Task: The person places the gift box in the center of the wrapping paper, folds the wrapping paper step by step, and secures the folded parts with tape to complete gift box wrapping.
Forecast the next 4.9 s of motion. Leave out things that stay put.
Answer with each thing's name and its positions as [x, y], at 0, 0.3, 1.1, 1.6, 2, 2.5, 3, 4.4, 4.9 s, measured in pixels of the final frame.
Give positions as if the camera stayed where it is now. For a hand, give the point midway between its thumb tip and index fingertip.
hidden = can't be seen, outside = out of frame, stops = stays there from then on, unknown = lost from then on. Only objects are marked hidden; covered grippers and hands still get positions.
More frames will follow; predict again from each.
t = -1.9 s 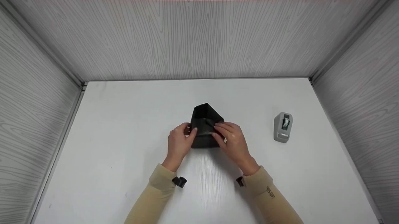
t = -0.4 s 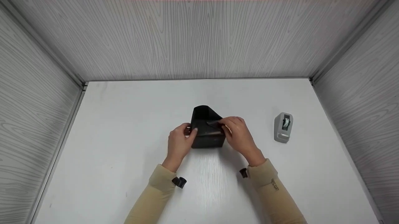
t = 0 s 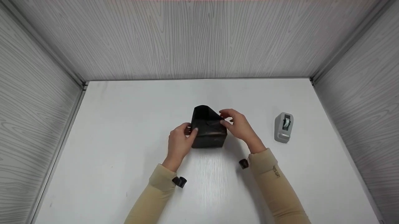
right hand: [217, 114] [216, 117] [216, 116] [215, 115] [213, 113] [211, 111] [206, 107] [218, 115] [213, 111]

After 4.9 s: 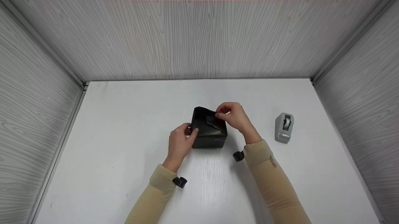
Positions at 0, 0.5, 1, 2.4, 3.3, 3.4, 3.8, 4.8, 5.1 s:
right hand: [214, 111] [212, 110] [210, 109] [215, 120] [209, 128] stops

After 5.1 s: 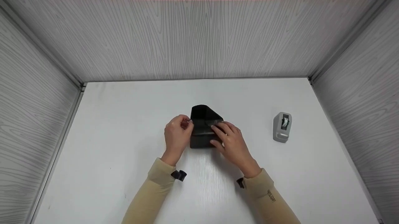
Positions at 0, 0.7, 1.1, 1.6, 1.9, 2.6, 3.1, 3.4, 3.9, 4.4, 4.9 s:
left hand: [188, 119] [188, 110] [189, 111] [191, 124] [194, 125] [191, 121] [199, 126] [203, 127] [204, 126] [200, 122] [195, 113]

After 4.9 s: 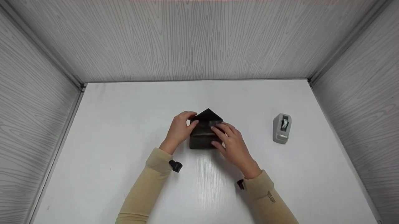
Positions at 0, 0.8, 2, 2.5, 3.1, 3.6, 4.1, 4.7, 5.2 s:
left hand: [195, 114] [194, 116] [200, 113] [201, 111] [202, 111] [198, 118] [200, 118] [201, 128] [200, 130]

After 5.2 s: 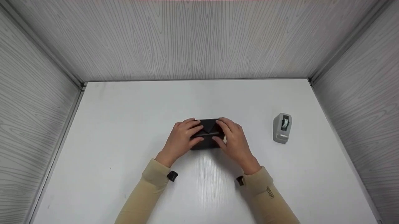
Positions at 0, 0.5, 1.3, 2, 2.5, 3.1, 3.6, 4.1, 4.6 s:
right hand: [212, 127] [210, 128] [210, 129] [221, 125] [272, 119] [286, 129] [283, 129] stops

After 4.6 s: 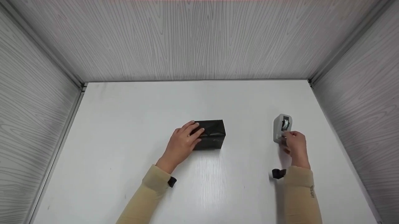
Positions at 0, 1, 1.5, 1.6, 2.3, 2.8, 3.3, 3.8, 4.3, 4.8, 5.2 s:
piece of clear tape: hidden [283, 140] [284, 141] [284, 141] [285, 141] [272, 142] [237, 140] [210, 133] stops
right hand: [283, 129] [281, 140] [281, 141] [282, 141] [285, 142] [269, 142] [233, 139] [207, 135] stops

